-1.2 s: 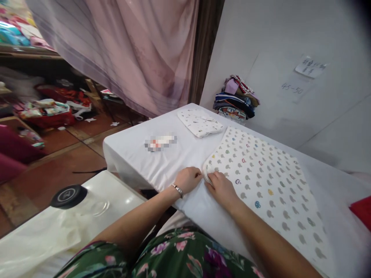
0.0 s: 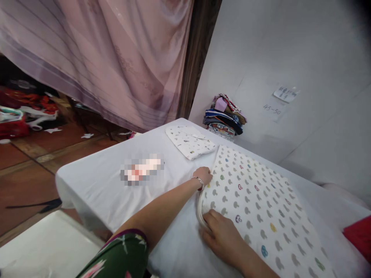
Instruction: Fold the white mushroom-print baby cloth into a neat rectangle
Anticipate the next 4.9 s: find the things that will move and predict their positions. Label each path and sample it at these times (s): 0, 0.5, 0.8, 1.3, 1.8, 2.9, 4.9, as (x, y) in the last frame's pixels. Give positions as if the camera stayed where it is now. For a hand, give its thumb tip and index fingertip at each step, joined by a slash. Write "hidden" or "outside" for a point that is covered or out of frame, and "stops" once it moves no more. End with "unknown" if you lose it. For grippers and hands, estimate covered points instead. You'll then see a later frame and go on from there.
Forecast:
white mushroom-print baby cloth: (258, 201) (255, 199) (258, 197) (256, 198) (256, 197) (250, 194) (245, 195)
left hand: (211, 177)/(211, 176) (214, 177)/(214, 177) (211, 171)/(212, 174) (216, 171)/(213, 171) (213, 168)/(211, 168) (217, 160)/(215, 160) (219, 145)/(218, 147)
right hand: (206, 229)/(206, 229) (214, 169)/(217, 173) (218, 171)/(218, 174) (218, 170)/(219, 174) (220, 166)/(220, 172) (257, 182)/(259, 180) (260, 183)/(262, 182)

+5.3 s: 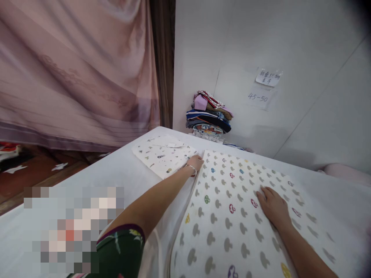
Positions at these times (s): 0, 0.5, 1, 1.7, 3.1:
white mushroom-print baby cloth: (245, 207) (248, 210) (250, 220) (248, 223) (247, 220)
left hand: (203, 163)/(202, 160) (198, 191)/(196, 185) (198, 206)/(197, 201) (192, 194)/(193, 195) (193, 190)/(195, 186)

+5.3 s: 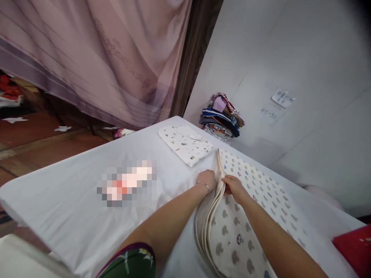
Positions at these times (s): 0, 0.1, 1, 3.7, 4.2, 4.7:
white mushroom-print baby cloth: (254, 202) (254, 202) (251, 201) (239, 196) (244, 197) (251, 198)
right hand: (222, 180)/(225, 183) (222, 180)/(224, 182) (218, 181)/(218, 182) (267, 185)/(268, 183) (266, 186)/(267, 183) unknown

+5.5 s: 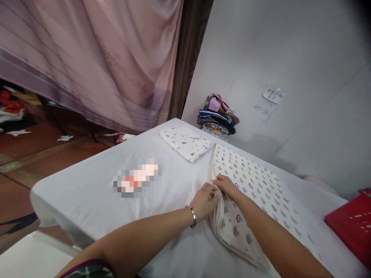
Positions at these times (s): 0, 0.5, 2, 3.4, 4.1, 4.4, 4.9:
white mushroom-print baby cloth: (249, 195) (250, 195) (248, 193) (254, 196) (257, 197) (255, 197) (254, 196)
left hand: (218, 195)/(217, 192) (214, 194)/(210, 185) (214, 168)/(210, 168) (211, 177)/(207, 183) (201, 196)/(201, 196) (202, 197)/(203, 196) (203, 200)/(204, 197)

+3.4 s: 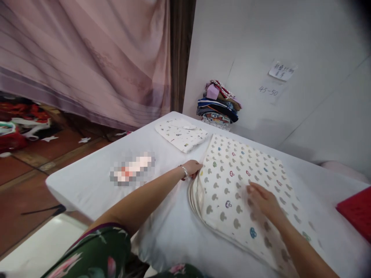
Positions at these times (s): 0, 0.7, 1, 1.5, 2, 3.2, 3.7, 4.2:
left hand: (203, 166)/(200, 172) (192, 185)/(193, 184) (193, 186)/(194, 185) (193, 189)/(195, 185) (198, 187)/(195, 186) unknown

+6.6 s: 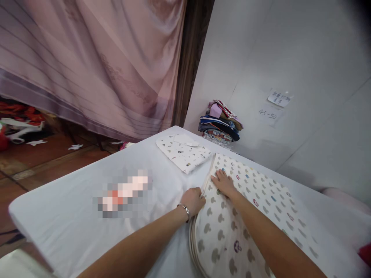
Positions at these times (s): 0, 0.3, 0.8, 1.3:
white mushroom-print baby cloth: (246, 208) (243, 202) (243, 201) (248, 212)
right hand: (213, 176)/(217, 170) (213, 168)/(217, 163) (211, 158)/(215, 155) (225, 182)/(226, 174)

